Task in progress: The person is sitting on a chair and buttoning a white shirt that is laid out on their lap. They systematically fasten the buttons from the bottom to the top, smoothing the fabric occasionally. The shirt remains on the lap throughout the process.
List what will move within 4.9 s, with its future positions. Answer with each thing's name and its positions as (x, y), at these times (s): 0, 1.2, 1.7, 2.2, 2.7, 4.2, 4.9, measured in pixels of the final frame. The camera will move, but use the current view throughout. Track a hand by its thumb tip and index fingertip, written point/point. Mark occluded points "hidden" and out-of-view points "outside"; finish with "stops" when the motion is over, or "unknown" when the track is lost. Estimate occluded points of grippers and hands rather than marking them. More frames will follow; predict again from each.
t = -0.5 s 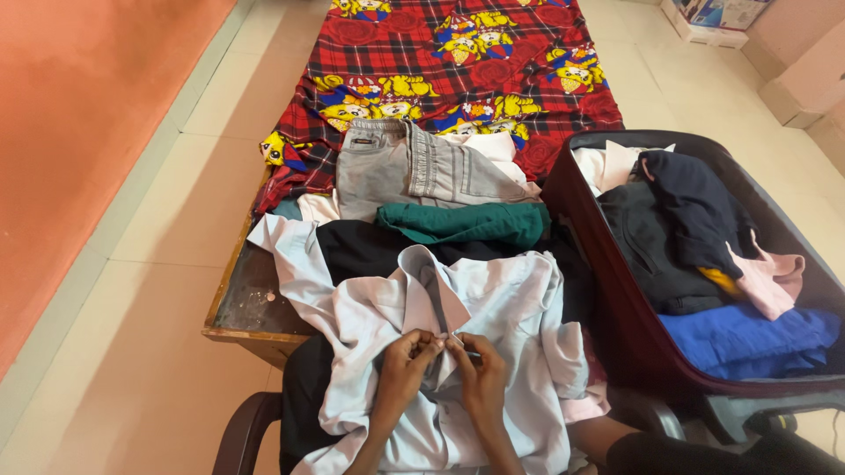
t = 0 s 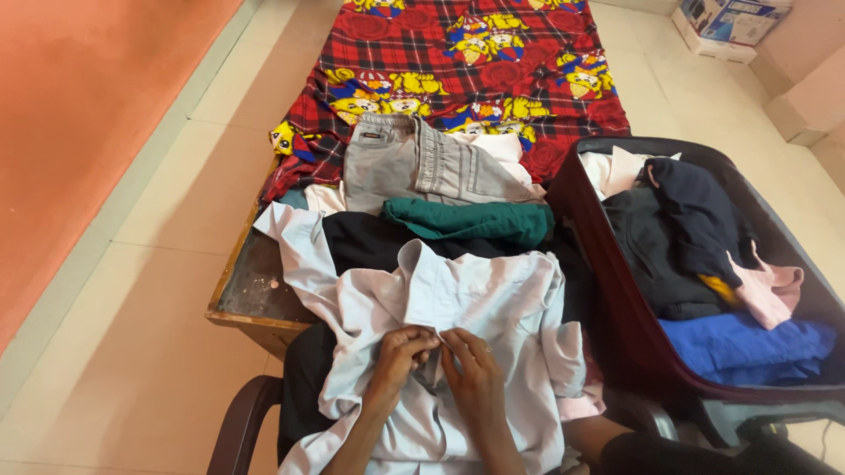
white button-up shirt: (433, 385) (436, 389) (435, 388) (433, 392) (434, 391) (448, 392) (458, 385)
left hand: (434, 338)/(436, 344) (423, 334)/(426, 325) (435, 336)/(435, 327) (438, 336)/(433, 330) (438, 329)/(438, 323) (451, 336)/(449, 327) (459, 340)/(462, 331)
right hand: (446, 350)/(448, 336) (456, 336)/(455, 340) (445, 345)/(453, 340) (455, 334)/(459, 331) (451, 332)/(452, 328) (461, 343)/(467, 335) (477, 343)/(475, 335)

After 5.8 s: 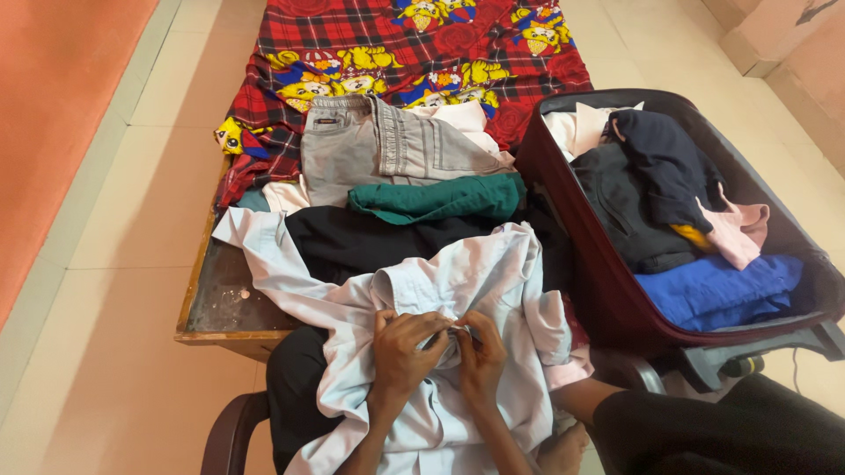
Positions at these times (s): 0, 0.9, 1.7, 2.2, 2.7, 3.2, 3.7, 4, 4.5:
white button-up shirt: (436, 380) (437, 379) (435, 378) (441, 199) (418, 233) (411, 244) (415, 249) stops
left hand: (445, 331)/(448, 321) (437, 331)/(436, 323) (365, 312)/(348, 314) (385, 169)/(339, 129) (399, 261)/(374, 233) (321, 307)/(299, 278) (300, 335)/(309, 308) (405, 326)/(390, 325) (419, 329)/(412, 328)
right hand: (459, 330)/(461, 322) (450, 326)/(453, 318) (491, 309)/(504, 291) (516, 181)/(575, 150) (467, 275)/(485, 255) (479, 290)/(490, 275) (516, 286)/(519, 279) (454, 299)/(466, 289) (430, 328)/(435, 320)

